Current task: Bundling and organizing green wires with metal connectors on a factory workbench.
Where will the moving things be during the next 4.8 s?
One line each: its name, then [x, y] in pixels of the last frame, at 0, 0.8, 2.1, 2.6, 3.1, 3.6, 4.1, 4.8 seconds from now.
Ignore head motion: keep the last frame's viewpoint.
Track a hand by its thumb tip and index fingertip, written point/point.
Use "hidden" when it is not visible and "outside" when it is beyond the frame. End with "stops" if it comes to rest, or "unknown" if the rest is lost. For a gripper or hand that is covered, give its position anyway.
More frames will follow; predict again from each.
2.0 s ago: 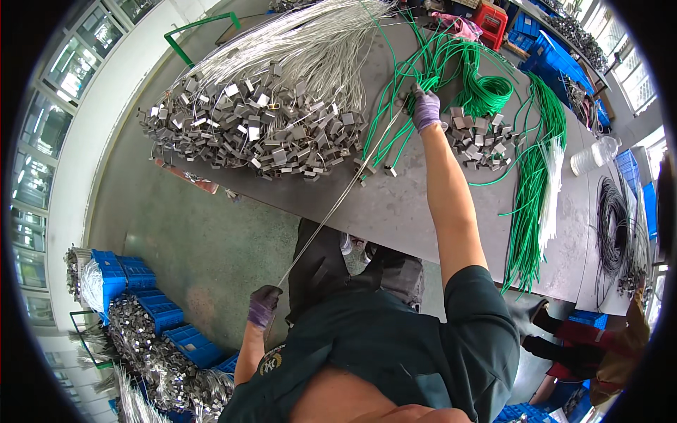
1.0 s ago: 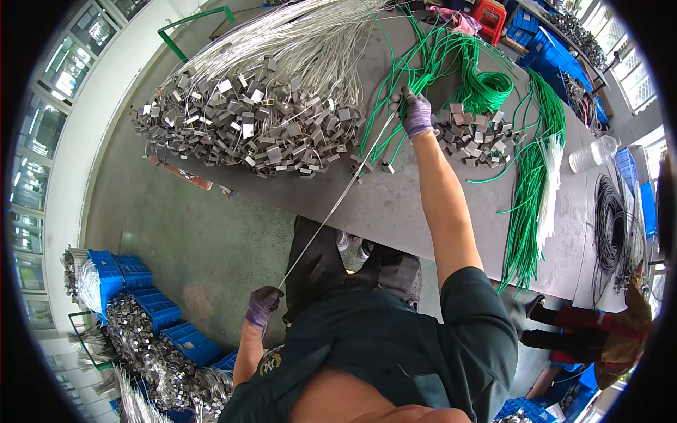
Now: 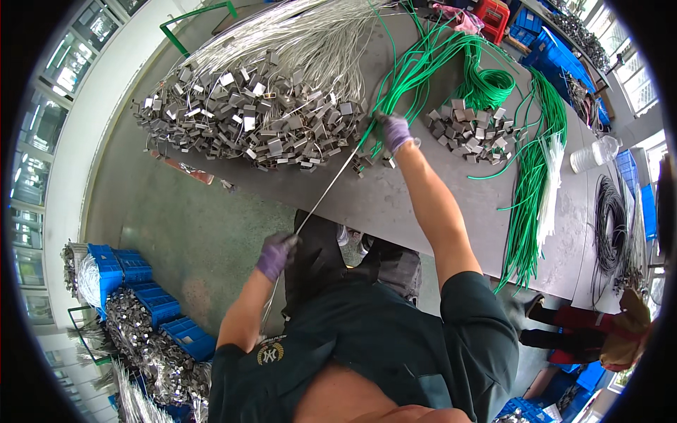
bundle of green wire sleeves: [410, 78] [424, 61] [403, 68] [391, 82] [388, 85] [400, 69] [408, 74] [412, 65]
pair of silver wires with metal connectors: [315, 207] [309, 203] [334, 201] [329, 190] [333, 174] hidden hidden hidden
left hand: [296, 239]/[299, 243] [307, 216]/[309, 220] [332, 206]/[333, 210] [343, 190]/[337, 174] [322, 156]/[341, 156] [384, 131]/[370, 132] [305, 89]/[275, 62] [290, 73]/[287, 63]
right hand: [378, 110]/[376, 113] [392, 91]/[395, 96] [381, 97]/[386, 102] [366, 115]/[373, 123] [363, 123]/[365, 128] [381, 111]/[387, 117] [409, 121]/[416, 126] [408, 126]/[413, 123]

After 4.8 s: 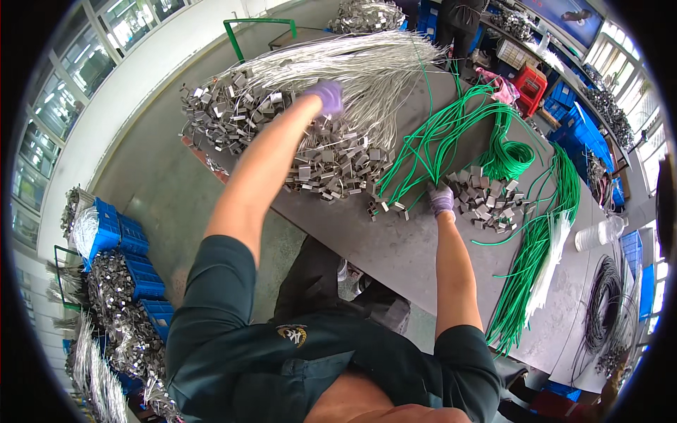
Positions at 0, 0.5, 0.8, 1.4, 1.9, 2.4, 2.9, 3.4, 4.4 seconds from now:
bundle of green wire sleeves: [446, 127] [443, 131] [442, 135] [440, 137] [435, 134] [439, 139] [449, 132] [446, 138] [457, 136]
pair of silver wires with metal connectors: hidden hidden [287, 153] [246, 190] [240, 192] [267, 224] [282, 221] [267, 231] [340, 244]
left hand: [338, 107]/[337, 98] [289, 181]/[278, 170] [290, 170]/[277, 162] [182, 287]/[181, 283] [294, 141]/[283, 149] [296, 175]/[294, 177] [253, 313]/[253, 311] [234, 329]/[237, 329] [262, 306]/[265, 309]
right hand: [429, 183]/[435, 181] [435, 182]/[440, 182] [435, 181]/[439, 181] [434, 181]/[435, 184] [438, 180]/[440, 184] [438, 179]/[439, 184] [437, 172]/[435, 170] [425, 167]/[424, 168] [443, 152]/[439, 152]

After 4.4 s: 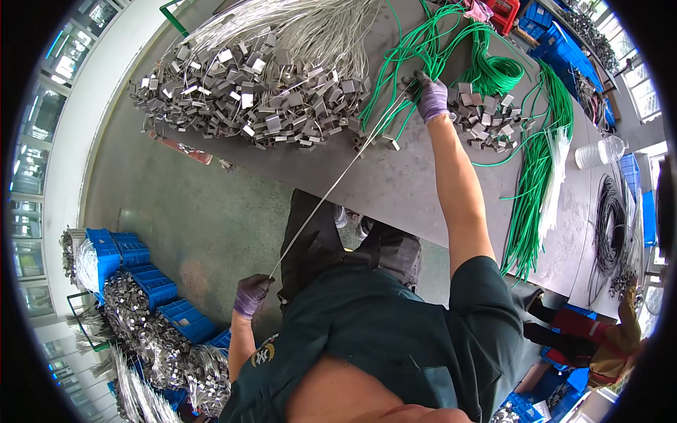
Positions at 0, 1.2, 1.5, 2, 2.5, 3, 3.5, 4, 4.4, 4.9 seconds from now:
bundle of green wire sleeves: [432, 53] [430, 48] [426, 50] [424, 55] [421, 58] [415, 68] [402, 68] [406, 56] [398, 60] [402, 55]
pair of silver wires with metal connectors: [330, 192] [324, 184] [323, 185] [328, 192] [325, 195] [316, 197] [313, 184] [314, 174] [314, 165] [317, 166]
left hand: [269, 282]/[272, 283] [268, 279]/[271, 281] [269, 281]/[272, 282] [275, 278]/[277, 278] [277, 274]/[278, 274] [290, 243]/[289, 244] [310, 196]/[310, 199] [310, 178]/[312, 181] [310, 172]/[313, 176] [317, 172]/[323, 173]
right hand: [419, 72]/[415, 73] [424, 65]/[418, 66] [415, 70]/[412, 73] [409, 76]/[405, 79] [405, 81]/[402, 83] [390, 97]/[389, 100] [360, 106]/[364, 112] [364, 94]/[367, 101] [355, 100]/[355, 106] [366, 89]/[369, 96]

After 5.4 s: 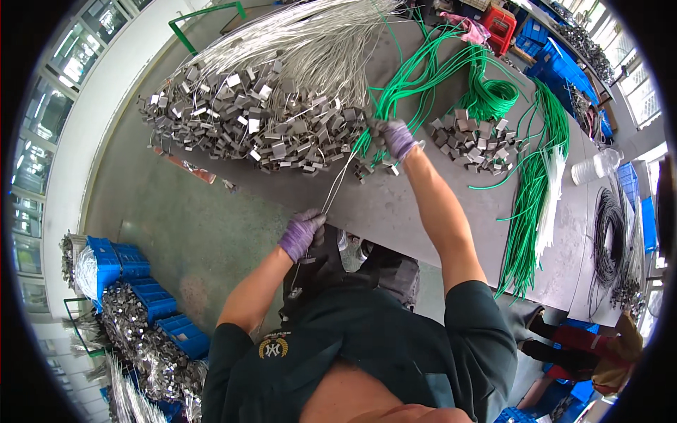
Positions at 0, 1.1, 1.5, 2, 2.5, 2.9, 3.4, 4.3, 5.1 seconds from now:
bundle of green wire sleeves: [404, 85] [389, 96] [395, 90] [399, 83] [401, 85] [395, 91] [396, 95] [406, 90] [428, 90]
pair of silver wires with metal connectors: [325, 209] [327, 199] [331, 180] [346, 189] [342, 187] [347, 178] [352, 172] hidden hidden
left hand: [323, 217]/[327, 218] [326, 194]/[331, 193] [313, 152]/[322, 151] [351, 149]/[353, 144] [341, 192]/[339, 196] [343, 180]/[348, 185] [346, 147]/[358, 157] [378, 149]/[368, 137] [266, 75]/[261, 85]
right hand: [371, 119]/[370, 125] [360, 126]/[367, 135] [365, 112]/[370, 121] [371, 106]/[370, 112] [374, 117]/[378, 125] [370, 124]/[375, 134] [375, 128]/[376, 135] [396, 123]/[403, 128] [420, 141]/[421, 152]

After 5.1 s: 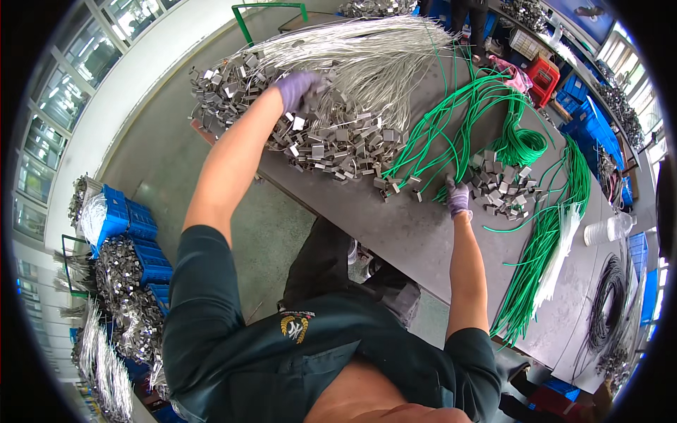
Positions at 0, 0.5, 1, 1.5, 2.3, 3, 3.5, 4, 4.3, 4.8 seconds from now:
bundle of green wire sleeves: [465, 127] [463, 132] [466, 132] [465, 129] [430, 137] [419, 142] [413, 142] [391, 153] [381, 151] [437, 124]
pair of silver wires with metal connectors: hidden hidden [268, 186] [278, 183] [299, 218] [241, 212] [288, 214] [296, 228] [283, 224] [323, 218]
left hand: [322, 79]/[315, 87] [320, 111]/[328, 109] [234, 278]/[234, 276] [291, 172]/[291, 172] [275, 303]/[275, 307] [248, 303]/[255, 309] [262, 303]/[265, 307] [262, 318]/[262, 322] [262, 320]/[264, 325] [270, 297]/[266, 301]
right hand: [449, 174]/[447, 185] [442, 185]/[444, 183] [446, 186]/[446, 181] [448, 185]/[447, 182] [402, 173]/[395, 169] [374, 163]/[366, 165] [363, 166]/[357, 168] [326, 180]/[318, 184] [324, 155]/[310, 160] [404, 123]/[396, 125]

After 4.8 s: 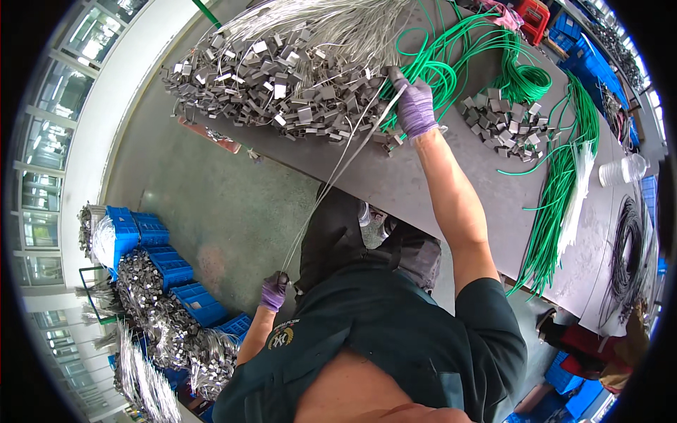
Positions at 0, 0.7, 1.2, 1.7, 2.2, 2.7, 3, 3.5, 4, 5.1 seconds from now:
bundle of green wire sleeves: [432, 66] [444, 60] [448, 59] [443, 59] [441, 63] [440, 63] [439, 64] [440, 74] [440, 78] [415, 117]
pair of silver wires with metal connectors: [328, 184] [329, 181] [329, 184] [330, 187] [340, 188] [338, 190] [337, 188] [342, 187] [344, 194] [320, 235]
left hand: [287, 276]/[284, 281] [288, 270]/[286, 276] [287, 270]/[284, 275] [288, 269]/[285, 274] [292, 270]/[287, 275] [291, 269]/[288, 274] [293, 266]/[290, 272] [302, 267]/[301, 270] [316, 249]/[322, 251] [307, 257]/[307, 262]
right hand: [395, 69]/[386, 72] [416, 62]/[406, 66] [422, 62]/[412, 65] [415, 65]/[409, 67] [421, 74]/[417, 84] [423, 76]/[417, 86] [418, 78]/[412, 83] [425, 94]/[417, 99] [424, 97]/[418, 103] [352, 183]/[358, 193]

